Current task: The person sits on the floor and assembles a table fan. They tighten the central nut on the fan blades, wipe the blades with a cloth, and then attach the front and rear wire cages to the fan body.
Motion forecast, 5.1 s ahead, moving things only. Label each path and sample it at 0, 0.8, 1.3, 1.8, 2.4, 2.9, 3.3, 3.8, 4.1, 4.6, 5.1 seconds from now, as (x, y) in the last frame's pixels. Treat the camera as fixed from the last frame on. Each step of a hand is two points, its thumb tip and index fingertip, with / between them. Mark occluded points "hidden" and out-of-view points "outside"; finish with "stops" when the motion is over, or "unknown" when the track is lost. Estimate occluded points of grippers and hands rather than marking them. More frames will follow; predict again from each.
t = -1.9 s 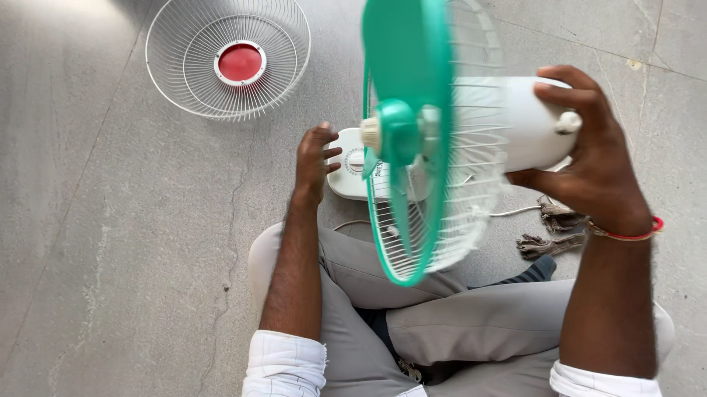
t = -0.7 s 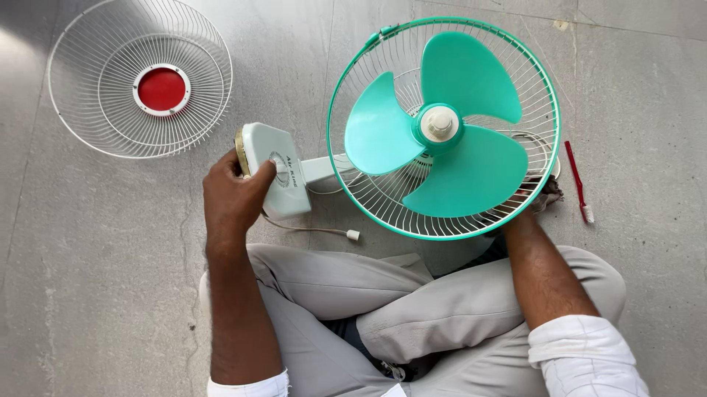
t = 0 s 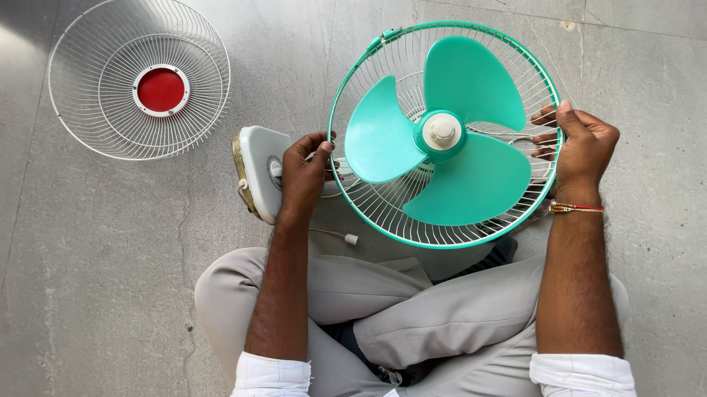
green plastic rim ring: (445, 135) (440, 142) (435, 142) (426, 138) (438, 156) (487, 79) (478, 72) (452, 131) (448, 149) (448, 139) (451, 136)
left hand: (330, 145)/(335, 138) (330, 142)/(329, 142) (316, 143)/(327, 147) (319, 140)/(336, 148) (323, 146)/(323, 148) (280, 182)/(283, 153) (284, 151)/(306, 94) (330, 145)/(319, 118) (332, 138)/(336, 142) (332, 144)/(338, 154) (320, 166)/(316, 153)
right hand: (562, 104)/(545, 115) (549, 118)/(554, 123) (557, 101)/(547, 121) (524, 112)/(518, 126) (553, 150)/(561, 128) (649, 158)/(627, 153) (640, 112)/(633, 122) (567, 115)/(571, 88) (556, 118)/(559, 104) (545, 117)/(551, 119) (540, 109)/(552, 110)

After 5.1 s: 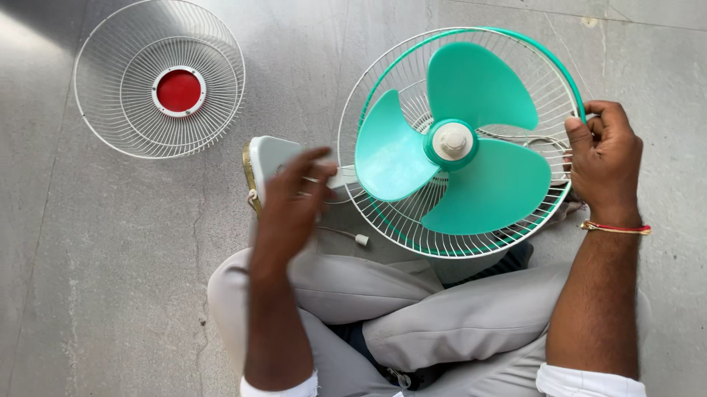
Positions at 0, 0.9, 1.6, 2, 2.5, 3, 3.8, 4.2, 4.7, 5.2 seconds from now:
table fan with green blades: (445, 150) (445, 146) (465, 155) (456, 153) (453, 151) (451, 147) stops
green plastic rim ring: (468, 141) (470, 142) (481, 143) (473, 142) (478, 137) (478, 116) (462, 114) (462, 115) (458, 129) (459, 143)
white wire front cage with red center: (178, 90) (86, 18) (483, 130) (463, 127) (463, 141) (464, 132) (456, 123) (454, 123) (453, 122) (462, 124)
left hand: (330, 176)/(326, 159) (154, 109)/(110, 98) (391, 199)/(393, 193) (381, 208)/(390, 182) (355, 179)/(330, 138) (338, 149)/(337, 109) (324, 148)/(331, 108) (319, 143)/(341, 118) (322, 143)/(341, 118) (331, 144)/(334, 111)
right hand: (566, 117)/(580, 117) (566, 115)/(578, 113) (584, 112)/(579, 106) (581, 111)/(583, 97) (646, 102)/(591, 95) (618, 99)/(587, 86) (624, 97)/(572, 80) (610, 102)/(574, 80) (606, 99)/(581, 80) (616, 100)/(576, 88)

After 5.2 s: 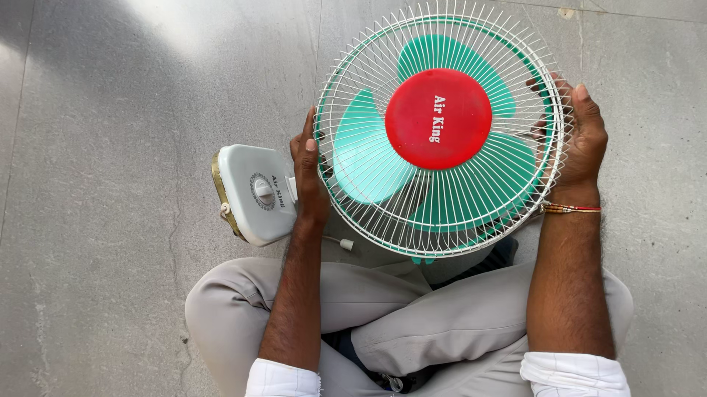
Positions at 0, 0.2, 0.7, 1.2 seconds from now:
right hand: (584, 89)/(547, 78) (578, 88)/(549, 71) (568, 94)/(549, 72) (556, 96)/(551, 72)

